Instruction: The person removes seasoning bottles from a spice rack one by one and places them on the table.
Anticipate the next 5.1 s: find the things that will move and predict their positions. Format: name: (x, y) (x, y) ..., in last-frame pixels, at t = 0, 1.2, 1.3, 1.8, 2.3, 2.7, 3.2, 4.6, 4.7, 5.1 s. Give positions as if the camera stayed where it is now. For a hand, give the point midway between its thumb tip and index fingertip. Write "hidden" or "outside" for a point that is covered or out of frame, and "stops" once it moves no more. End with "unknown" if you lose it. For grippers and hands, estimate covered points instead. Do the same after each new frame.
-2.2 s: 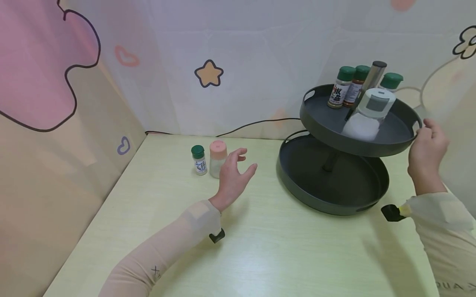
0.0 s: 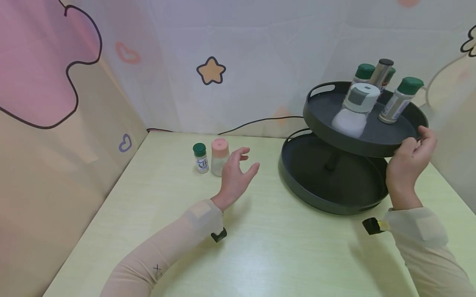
left hand: (254, 155) (259, 151) (261, 150) (268, 149) (274, 149) (279, 148) (286, 147) (303, 135) (305, 134) (312, 130)

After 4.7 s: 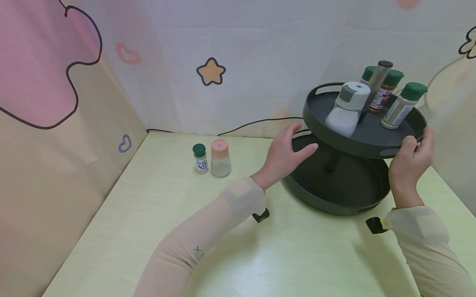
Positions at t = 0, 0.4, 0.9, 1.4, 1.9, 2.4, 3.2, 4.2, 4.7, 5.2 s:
left hand: (305, 135) (312, 131) (318, 128) (322, 122) (327, 118) (332, 115) (336, 111) (343, 111) stops

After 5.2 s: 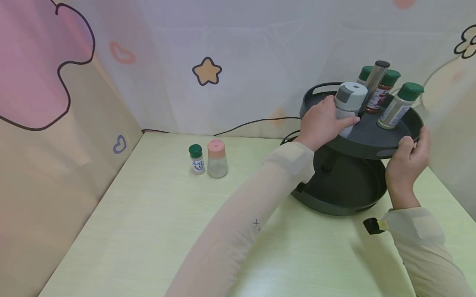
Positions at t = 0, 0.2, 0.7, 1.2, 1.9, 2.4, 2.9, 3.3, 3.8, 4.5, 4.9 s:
white salt dispenser with gray button: (347, 108) (347, 108) (347, 109) (346, 108) (347, 106) (343, 102) (344, 98) (344, 93) (342, 89) (327, 92) (320, 95)
left hand: (341, 114) (341, 114) (341, 112) (341, 112) (341, 109) (337, 104) (338, 100) (340, 96) (338, 91) (323, 93) (315, 95)

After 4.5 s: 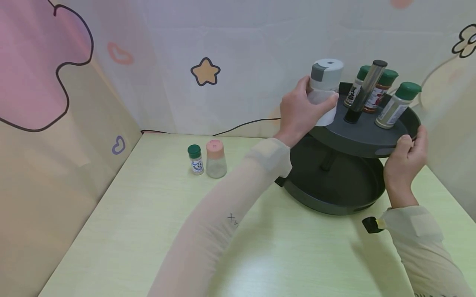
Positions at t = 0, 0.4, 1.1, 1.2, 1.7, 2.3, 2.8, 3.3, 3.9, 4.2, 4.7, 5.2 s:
white salt dispenser with gray button: (324, 92) (317, 95) (301, 102) (300, 104) (290, 116) (277, 129) (269, 135) (262, 141) (255, 148) (251, 151) (248, 154) (245, 156)
left hand: (321, 92) (313, 95) (298, 101) (297, 103) (288, 114) (276, 125) (269, 132) (263, 137) (256, 143) (253, 145) (249, 149) (246, 152)

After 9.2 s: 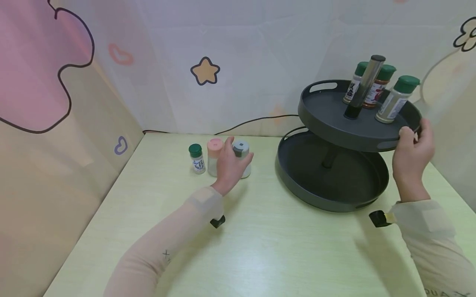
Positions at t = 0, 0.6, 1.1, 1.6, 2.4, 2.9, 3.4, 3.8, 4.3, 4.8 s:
left hand: (244, 145) (242, 147) (240, 150) (239, 152) stops
right hand: (400, 125) (411, 127) (406, 119) (403, 125) (399, 129) (410, 126) unknown

